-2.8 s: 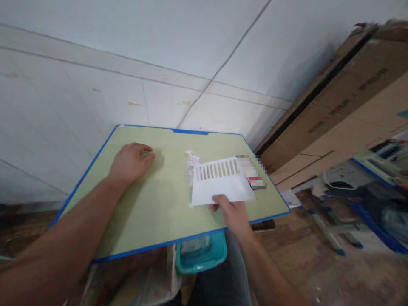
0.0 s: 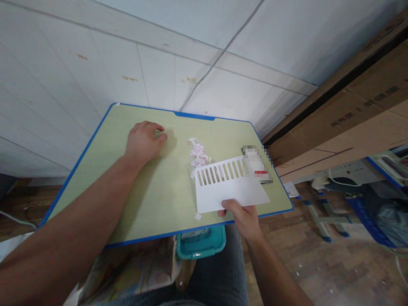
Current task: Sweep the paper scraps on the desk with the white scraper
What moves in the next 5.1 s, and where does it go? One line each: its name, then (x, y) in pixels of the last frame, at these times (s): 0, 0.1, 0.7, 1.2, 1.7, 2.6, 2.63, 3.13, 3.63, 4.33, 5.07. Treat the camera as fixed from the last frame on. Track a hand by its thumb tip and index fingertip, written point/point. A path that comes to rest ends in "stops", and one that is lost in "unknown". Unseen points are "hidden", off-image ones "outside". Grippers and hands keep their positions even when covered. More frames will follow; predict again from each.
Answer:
white slotted scraper: (229, 185) (228, 187) (228, 191) (242, 172) (226, 167) (229, 174) (229, 174) (226, 186) (234, 197) (231, 206) (215, 209)
small paper scrap: (198, 217) (197, 217) (200, 226) hidden hidden hidden hidden hidden hidden hidden hidden
small paper scrap: hidden hidden hidden (194, 175) (192, 186) (193, 190) stops
right hand: (222, 202)/(224, 216) (222, 203)/(222, 216) (222, 209)/(224, 222) (230, 183)/(229, 196) (215, 180)/(215, 192) (217, 188)/(216, 200) (217, 188)/(217, 201) (215, 199)/(216, 214) (215, 208)/(213, 219) (209, 220)/(204, 232) (197, 227)/(192, 235)

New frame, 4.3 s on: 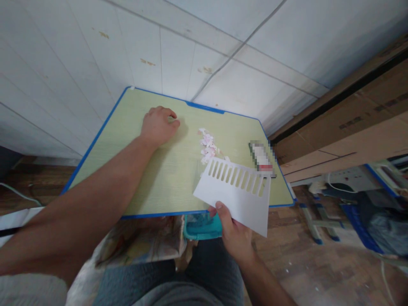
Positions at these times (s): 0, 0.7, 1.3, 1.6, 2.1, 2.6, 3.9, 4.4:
white slotted scraper: (236, 193) (221, 195) (240, 181) (240, 169) (233, 172) (230, 173) (230, 177) (232, 177)
small paper scrap: (202, 175) (202, 175) (202, 175) (202, 175) (196, 180) (189, 187) (199, 204) (202, 205)
right hand: (215, 204)/(208, 215) (204, 208)/(198, 217) (223, 191)/(217, 204) (225, 176)/(221, 189) (221, 181)/(218, 197) (216, 183)/(213, 201) (221, 191)/(223, 204) (224, 192)/(225, 204)

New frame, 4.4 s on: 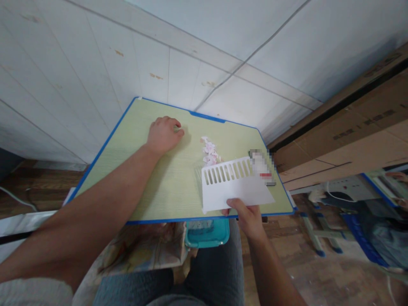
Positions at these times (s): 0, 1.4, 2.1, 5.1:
white slotted scraper: (234, 184) (262, 178) (262, 176) (203, 128)
left hand: (180, 131)/(181, 128) (179, 130)/(178, 128) (180, 130)/(179, 128) (192, 118)/(190, 115)
right hand: (227, 199)/(228, 211) (247, 182)/(241, 195) (247, 177)/(240, 193) (261, 150)/(263, 154)

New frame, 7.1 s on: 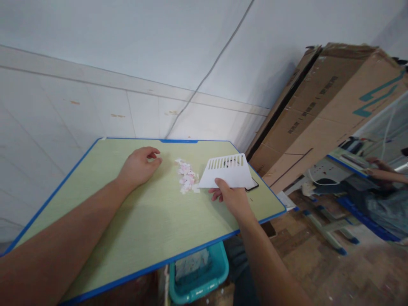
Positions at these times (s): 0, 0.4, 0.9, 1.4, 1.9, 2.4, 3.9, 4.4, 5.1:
white slotted scraper: (227, 172) (229, 177) (229, 184) (226, 186) (223, 192) (227, 195) (226, 200) (232, 192) (231, 173)
small paper scrap: hidden (197, 190) (193, 207) (194, 214) (192, 221) (196, 227) (205, 248) hidden hidden
right hand: (212, 177)/(214, 186) (214, 182)/(217, 193) (214, 193)/(215, 206) (213, 198)/(216, 212) (212, 204)/(217, 221) (218, 208)/(221, 224) (218, 214)/(224, 227) (225, 201)/(227, 207) (216, 179)/(220, 183)

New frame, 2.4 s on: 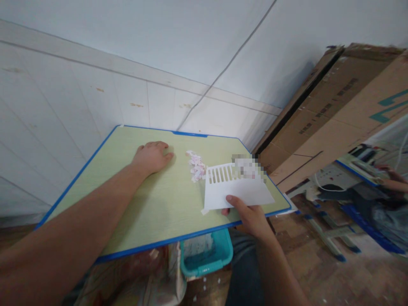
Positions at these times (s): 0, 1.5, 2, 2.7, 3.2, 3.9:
white slotted scraper: (235, 186) (234, 190) (240, 184) (240, 166) (244, 168) (248, 173)
small paper scrap: (205, 212) (212, 231) hidden hidden hidden hidden
right hand: (226, 196)/(228, 212) (226, 202)/(231, 214) (232, 191)/(234, 198) (225, 171)/(228, 175) (231, 170)/(230, 178) (235, 177)/(234, 188)

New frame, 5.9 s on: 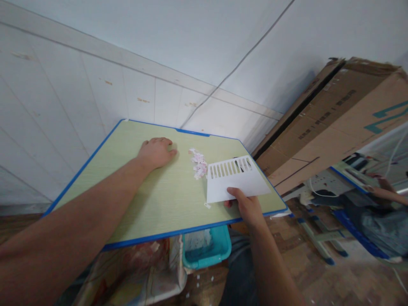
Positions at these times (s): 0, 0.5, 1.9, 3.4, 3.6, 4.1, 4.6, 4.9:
white slotted scraper: (235, 179) (234, 183) (238, 191) (238, 171) (239, 172) (246, 179) (240, 183) (237, 185)
small paper scrap: (207, 206) (211, 213) (216, 227) hidden hidden hidden hidden hidden
white paper strip: hidden hidden hidden (210, 193) (211, 196) (214, 202) (214, 213) (214, 218)
right hand: (228, 187)/(230, 201) (228, 192)/(231, 202) (235, 199)/(237, 204) (228, 176)/(230, 188) (230, 178)/(231, 190) (237, 184)/(238, 194) (233, 189)/(237, 202) (228, 191)/(232, 204)

